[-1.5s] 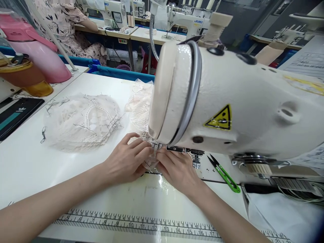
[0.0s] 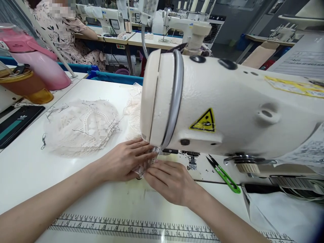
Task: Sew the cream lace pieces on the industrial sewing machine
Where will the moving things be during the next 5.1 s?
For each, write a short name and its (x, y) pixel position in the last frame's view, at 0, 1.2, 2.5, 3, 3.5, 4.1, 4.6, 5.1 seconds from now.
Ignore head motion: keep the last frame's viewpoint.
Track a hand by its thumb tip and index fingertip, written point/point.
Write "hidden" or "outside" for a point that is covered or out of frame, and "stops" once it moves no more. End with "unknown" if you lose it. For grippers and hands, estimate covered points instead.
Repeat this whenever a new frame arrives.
cream lace piece: (148, 161) (149, 159) (149, 152) (148, 147) (146, 142) (144, 138) (142, 136) (141, 135)
left hand: (141, 165)/(158, 155) (147, 167)/(157, 153) (148, 159)/(150, 158) (149, 161)/(152, 154) (149, 163)/(156, 152) (150, 161)/(156, 150) stops
right hand: (151, 173)/(147, 175) (166, 163)/(158, 166) (161, 163)/(151, 162) (163, 160)/(153, 158) (164, 156)/(158, 154) (171, 155)/(160, 149) (160, 160)/(158, 154) (161, 160)/(157, 152)

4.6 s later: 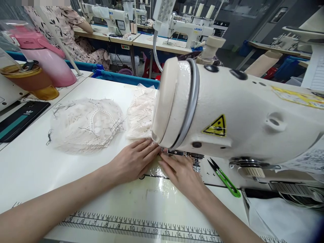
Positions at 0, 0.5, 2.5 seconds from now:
left hand: (153, 161)/(159, 150) (153, 161)/(158, 149) (144, 118)/(149, 119)
right hand: (163, 160)/(160, 154) (163, 160)/(160, 153) (174, 151)/(173, 149)

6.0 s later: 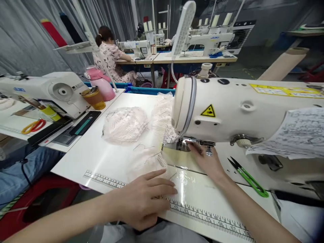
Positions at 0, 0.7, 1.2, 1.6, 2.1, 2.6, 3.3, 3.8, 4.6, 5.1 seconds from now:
cream lace piece: (146, 165) (165, 222) (169, 172) (175, 174) (175, 172) (175, 171) (174, 166) (172, 157) (174, 154) (173, 153)
left hand: (161, 206)/(167, 205) (150, 222)/(169, 219) (170, 147)/(171, 141) (182, 169)/(183, 150) (183, 166)/(182, 148) (183, 166)/(183, 147) (183, 165)/(184, 155) (158, 177)/(167, 177) (179, 166)/(178, 165) (180, 176)/(177, 164)
right hand: (190, 144)/(189, 144) (191, 145)/(185, 143) (195, 145)/(188, 145) (191, 152)/(181, 148) (192, 153)/(184, 153) (191, 153)/(182, 147) (197, 154)/(184, 152) (191, 165)/(187, 167) (196, 157)/(188, 161) (188, 162)/(185, 166)

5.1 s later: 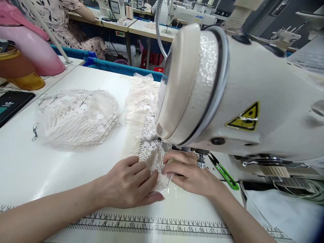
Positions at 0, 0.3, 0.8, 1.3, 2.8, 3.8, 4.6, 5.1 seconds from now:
cream lace piece: (152, 157) (150, 156) (154, 155) (153, 152) (151, 146) stops
left hand: (162, 193)/(157, 174) (152, 172)/(156, 172) (156, 175)/(160, 167) (152, 172)/(160, 161) (148, 160)/(153, 158) (152, 161)/(158, 148) (153, 160)/(161, 147) (150, 157)/(157, 153)
right hand: (170, 170)/(167, 175) (169, 171)/(165, 172) (168, 170)/(163, 171) (167, 170)/(162, 169) (161, 164)/(154, 163) (165, 160)/(157, 157) (172, 156)/(162, 150) (166, 157)/(157, 152)

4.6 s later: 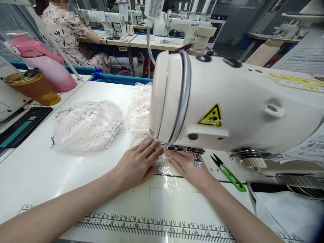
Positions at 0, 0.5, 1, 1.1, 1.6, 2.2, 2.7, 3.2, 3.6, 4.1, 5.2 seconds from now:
cream lace piece: (153, 147) (154, 148) (153, 145) (153, 145) (152, 143) (152, 143) (152, 145) (152, 143) (151, 141) stops
left hand: (155, 162)/(162, 150) (152, 159)/(159, 156) (148, 161)/(160, 153) (149, 160)/(160, 153) (152, 160)/(159, 151) (153, 160)/(161, 149) (156, 161)/(163, 153) (152, 158)/(159, 153) (152, 159)/(163, 152) (151, 157)/(161, 149) (155, 158)/(162, 149)
right hand: (172, 157)/(163, 152) (168, 159)/(159, 155) (166, 161)/(158, 161) (166, 160)/(158, 161) (166, 160)/(161, 161) (171, 156)/(166, 155) (175, 154)/(169, 152) (168, 159)/(160, 156) (168, 159)/(159, 160) (168, 159)/(159, 159) (170, 152)/(164, 149)

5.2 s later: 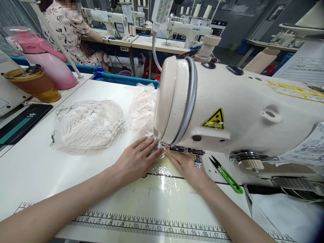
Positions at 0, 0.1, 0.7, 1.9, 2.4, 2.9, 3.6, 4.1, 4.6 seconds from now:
cream lace piece: (151, 140) (151, 140) (150, 139) (148, 136) (147, 134) (145, 128) stops
cream lace piece: (89, 126) (89, 126) (89, 126) (89, 126) (89, 126) (89, 126) (151, 189) (151, 194) (152, 176)
left hand: (156, 159)/(162, 150) (156, 159)/(162, 150) (155, 161)/(162, 152) (155, 158)/(159, 149) (154, 157)/(158, 147) (144, 134)/(153, 123) (155, 216)/(162, 214) (158, 177)/(162, 166) (157, 165)/(163, 151)
right hand: (170, 153)/(164, 150) (171, 153)/(163, 149) (167, 160)/(163, 154) (165, 160)/(164, 153) (170, 159)/(165, 154) (175, 156)/(169, 153) (171, 156)/(167, 152) (173, 165)/(163, 164) (175, 161)/(164, 153)

